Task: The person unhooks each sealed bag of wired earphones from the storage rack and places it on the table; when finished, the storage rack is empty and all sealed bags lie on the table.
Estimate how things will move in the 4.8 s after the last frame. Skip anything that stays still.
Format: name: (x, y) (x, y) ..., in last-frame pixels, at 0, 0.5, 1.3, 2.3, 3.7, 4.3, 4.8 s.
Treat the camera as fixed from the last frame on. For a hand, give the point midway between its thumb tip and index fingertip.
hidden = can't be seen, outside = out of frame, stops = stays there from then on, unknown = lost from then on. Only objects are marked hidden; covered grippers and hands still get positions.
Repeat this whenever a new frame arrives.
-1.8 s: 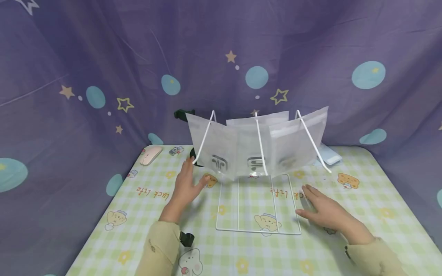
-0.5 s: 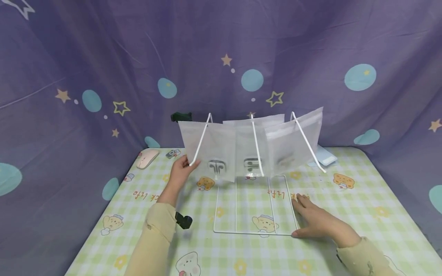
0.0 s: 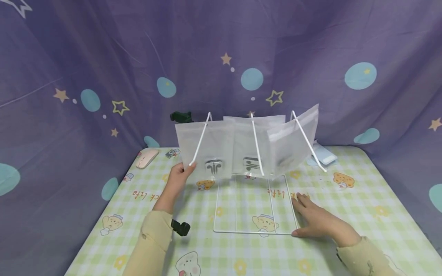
sealed white bag of wired earphones: (207, 150) (205, 156) (200, 173) (192, 199) (170, 190) (186, 196) (189, 201)
left hand: (191, 166) (187, 169) (180, 184) (167, 207) (149, 202) (165, 202) (168, 206)

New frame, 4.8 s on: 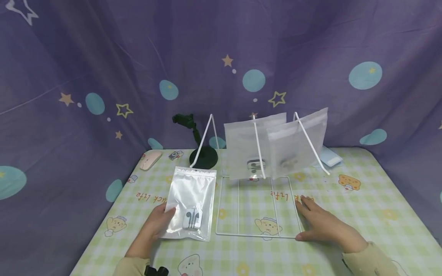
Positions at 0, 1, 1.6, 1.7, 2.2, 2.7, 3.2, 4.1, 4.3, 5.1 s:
sealed white bag of wired earphones: (190, 204) (191, 207) (181, 217) stops
sealed white bag of wired earphones: (251, 148) (251, 148) (251, 148) (251, 148) (251, 148) (252, 149) (252, 152) (253, 155) (254, 159) (256, 180)
left hand: (170, 207) (163, 202) (185, 186) (192, 182) (220, 169) (226, 166) (236, 171) (231, 177) (229, 179) (228, 191)

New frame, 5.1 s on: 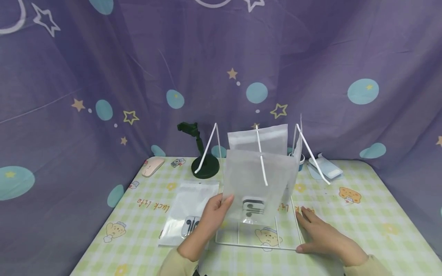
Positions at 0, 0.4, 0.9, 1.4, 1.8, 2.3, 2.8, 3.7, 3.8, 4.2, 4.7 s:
sealed white bag of wired earphones: (257, 188) (255, 200) (256, 211) (247, 217) (197, 210) (139, 192) (136, 186) (136, 190) (136, 192) (137, 199) (136, 203)
left hand: (230, 198) (225, 208) (225, 214) (216, 218) (182, 217) (141, 204) (129, 204) (122, 206) (121, 207) (113, 207) (113, 210)

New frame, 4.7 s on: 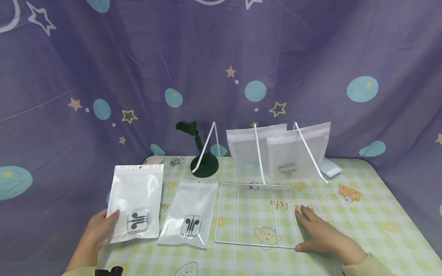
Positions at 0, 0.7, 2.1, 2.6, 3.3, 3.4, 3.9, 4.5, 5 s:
sealed white bag of wired earphones: (135, 203) (139, 208) (143, 211) stops
left hand: (112, 209) (115, 210) (117, 213) (145, 199) (213, 217) (217, 220) (223, 228) stops

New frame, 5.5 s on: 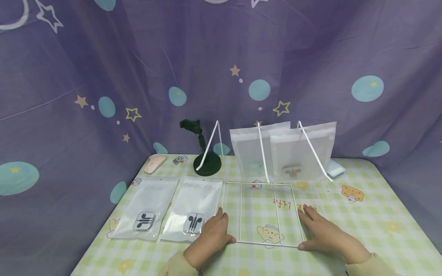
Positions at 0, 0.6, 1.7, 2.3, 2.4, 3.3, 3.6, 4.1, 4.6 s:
sealed white bag of wired earphones: (302, 155) (302, 155) (302, 155) (301, 155) (302, 155) (303, 157) (305, 159) (306, 166) (310, 175)

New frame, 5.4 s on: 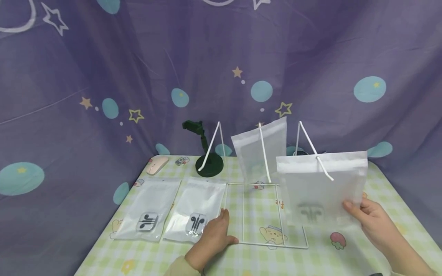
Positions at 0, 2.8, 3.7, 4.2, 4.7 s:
sealed white bag of wired earphones: (321, 190) (397, 185) (357, 203) (338, 212) hidden
right hand: (336, 203) (425, 200) unknown

